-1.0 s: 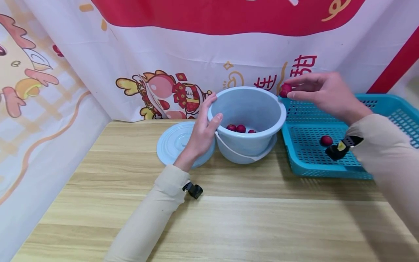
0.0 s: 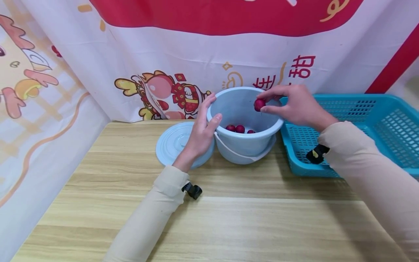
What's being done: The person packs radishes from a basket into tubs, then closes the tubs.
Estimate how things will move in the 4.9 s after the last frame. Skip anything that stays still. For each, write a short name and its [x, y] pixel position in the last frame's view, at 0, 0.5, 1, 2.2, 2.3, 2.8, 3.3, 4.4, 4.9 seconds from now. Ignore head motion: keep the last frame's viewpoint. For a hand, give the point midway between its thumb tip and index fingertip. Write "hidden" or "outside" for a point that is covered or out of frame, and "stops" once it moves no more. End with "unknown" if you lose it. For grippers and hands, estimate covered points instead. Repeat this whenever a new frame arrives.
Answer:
small red radish: [324, 141] [324, 141] [324, 141] [324, 141] [324, 141] [325, 141] [325, 141] [300, 109] [285, 91]
right hand: [258, 105] [256, 106] [263, 99] [313, 116] [315, 121] [319, 134] [322, 138] [297, 107] [283, 89]

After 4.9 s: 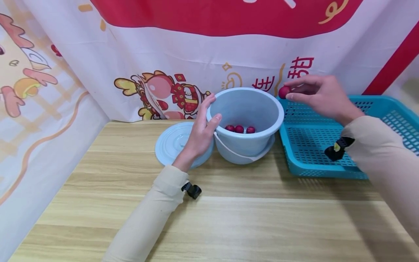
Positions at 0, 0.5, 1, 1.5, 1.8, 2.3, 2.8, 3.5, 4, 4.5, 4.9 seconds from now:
small red radish: [284, 92] [266, 95] [258, 102] [258, 103] hidden hidden hidden hidden hidden hidden hidden
left hand: [215, 105] [215, 104] [215, 105] [215, 105] [215, 105] [208, 96] [171, 95] [148, 111] [156, 128] [161, 136] [156, 137]
right hand: [282, 90] [264, 94] [255, 102] [255, 103] [253, 102] [238, 95] [206, 94] [162, 116] [174, 130] [177, 135] [176, 138]

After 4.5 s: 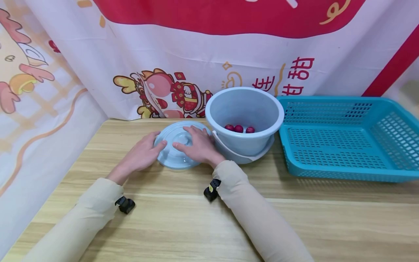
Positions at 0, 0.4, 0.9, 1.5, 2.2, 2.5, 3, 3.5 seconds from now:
light blue round lid: [183, 145] [180, 145] [170, 145] [168, 143] [152, 119] [158, 107] [203, 102] [238, 108]
left hand: [160, 135] [155, 135] [148, 135] [140, 132] [123, 109] [131, 96] [174, 91] [209, 100]
right hand: [176, 134] [175, 137] [175, 143] [177, 139] [167, 113] [169, 102] [214, 97] [247, 101]

